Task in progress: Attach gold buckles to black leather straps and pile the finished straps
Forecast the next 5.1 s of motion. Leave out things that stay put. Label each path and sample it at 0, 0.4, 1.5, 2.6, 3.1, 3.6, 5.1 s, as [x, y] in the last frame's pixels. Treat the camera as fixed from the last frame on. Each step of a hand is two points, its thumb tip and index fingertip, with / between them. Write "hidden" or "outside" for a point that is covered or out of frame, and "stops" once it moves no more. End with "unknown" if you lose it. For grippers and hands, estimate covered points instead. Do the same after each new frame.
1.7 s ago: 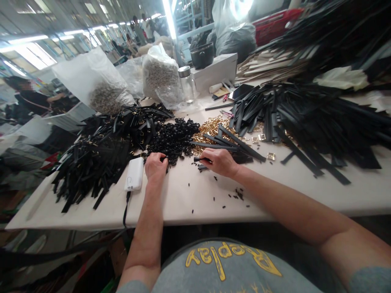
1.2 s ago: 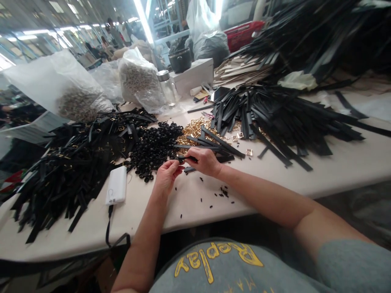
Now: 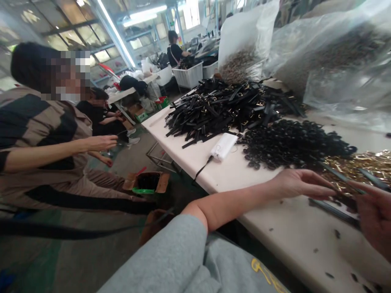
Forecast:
black leather strap: [342, 195] [335, 190] [327, 194] [329, 199] [363, 191] [355, 188] [334, 191]
left hand: [338, 196]/[332, 188] [338, 190]/[325, 182] [321, 173]/[306, 190] [325, 188]/[307, 208] [294, 166]/[285, 167] [319, 182]/[319, 182] [332, 171]/[320, 168]

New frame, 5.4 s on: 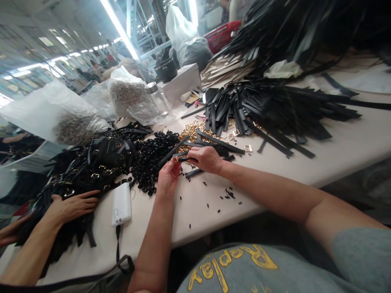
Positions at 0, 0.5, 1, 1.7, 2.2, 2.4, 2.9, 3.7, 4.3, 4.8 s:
black leather strap: [187, 159] [186, 156] [187, 152] [188, 150] [186, 156] [187, 157] [188, 156] [186, 159] [189, 157] [188, 157]
left hand: [174, 158]/[175, 158] [179, 158]/[177, 154] [176, 158]/[178, 158] [184, 160]/[187, 158] [179, 159]/[176, 159] [180, 158]/[176, 160] [180, 160]/[175, 158] [176, 161]/[173, 160] [180, 160]/[178, 159] [180, 161]/[176, 158]
right hand: [187, 159]/[191, 159] [187, 160]/[190, 159] [192, 151]/[194, 153] [193, 151]/[195, 152] [188, 158]/[190, 158] stops

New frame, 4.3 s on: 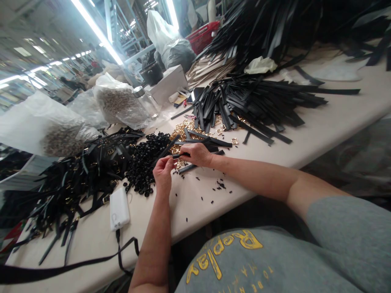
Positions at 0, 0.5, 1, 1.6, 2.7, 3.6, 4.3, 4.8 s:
black leather strap: [181, 155] [179, 155] [180, 157] [180, 158] [180, 163] [179, 159] [174, 159] [173, 162]
right hand: [180, 157]/[182, 156] [180, 157]/[182, 157] [178, 159]/[180, 158] [178, 159]/[180, 159] [180, 169]/[180, 170] [175, 165]/[183, 171] [181, 161]/[182, 165] [181, 163]/[179, 165]

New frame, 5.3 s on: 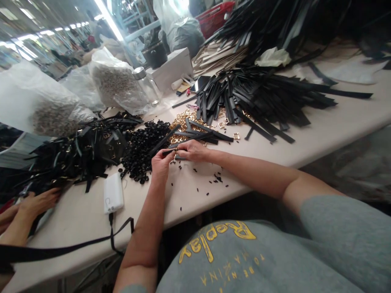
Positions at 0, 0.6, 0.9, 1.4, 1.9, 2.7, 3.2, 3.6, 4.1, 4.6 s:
black leather strap: [172, 151] [179, 152] [180, 155] [177, 153] [173, 138] [167, 132] [170, 126] [164, 135] [163, 138] [167, 146]
gold buckle: [176, 151] [179, 149] [177, 152] [176, 152] [175, 147] [174, 142] [178, 137] [175, 144] [175, 153] [176, 156]
left hand: [176, 152]/[173, 151] [177, 151]/[175, 147] [179, 156]/[176, 154] [178, 157]/[178, 157] [176, 150]/[176, 150] [180, 148]/[181, 151] [156, 165]/[157, 164] [157, 158]/[158, 159] [169, 149]/[167, 151] [174, 155]/[171, 150]
right hand: [178, 153]/[180, 157] [178, 152]/[185, 156] [178, 158]/[183, 160] [176, 150]/[180, 149] [174, 151]/[174, 149] [172, 146]/[172, 149] [176, 139]/[178, 142] [173, 150]/[178, 152] [174, 151]/[178, 155] [177, 155]/[178, 159]

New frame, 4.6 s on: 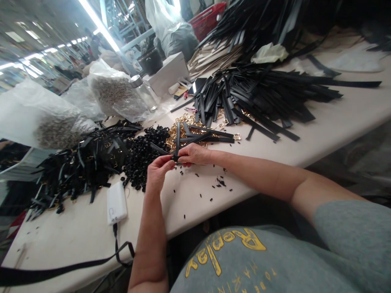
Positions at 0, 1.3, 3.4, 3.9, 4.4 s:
left hand: [174, 161]/[171, 156] [174, 159]/[173, 157] [180, 157]/[181, 153] [171, 152]/[173, 150] [177, 156]/[177, 153]

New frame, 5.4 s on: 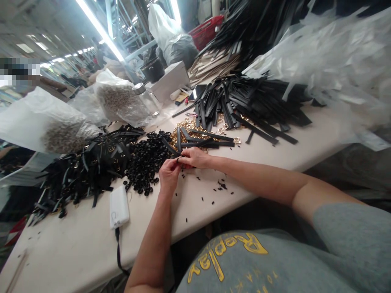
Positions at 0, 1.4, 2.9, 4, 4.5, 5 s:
black leather strap: [173, 152] [159, 164] [155, 165] hidden hidden hidden
black leather strap: hidden hidden hidden [191, 166] [190, 164] [183, 165]
left hand: [180, 164]/[181, 158] [178, 164]/[176, 159] [176, 159]/[181, 160] [160, 160]/[157, 154] [169, 162]/[168, 160] [172, 164]/[169, 158]
right hand: [178, 161]/[182, 164] [180, 162]/[181, 166] [175, 162]/[173, 165] [189, 168]/[191, 165] [188, 162]/[185, 163] [178, 168]/[179, 164]

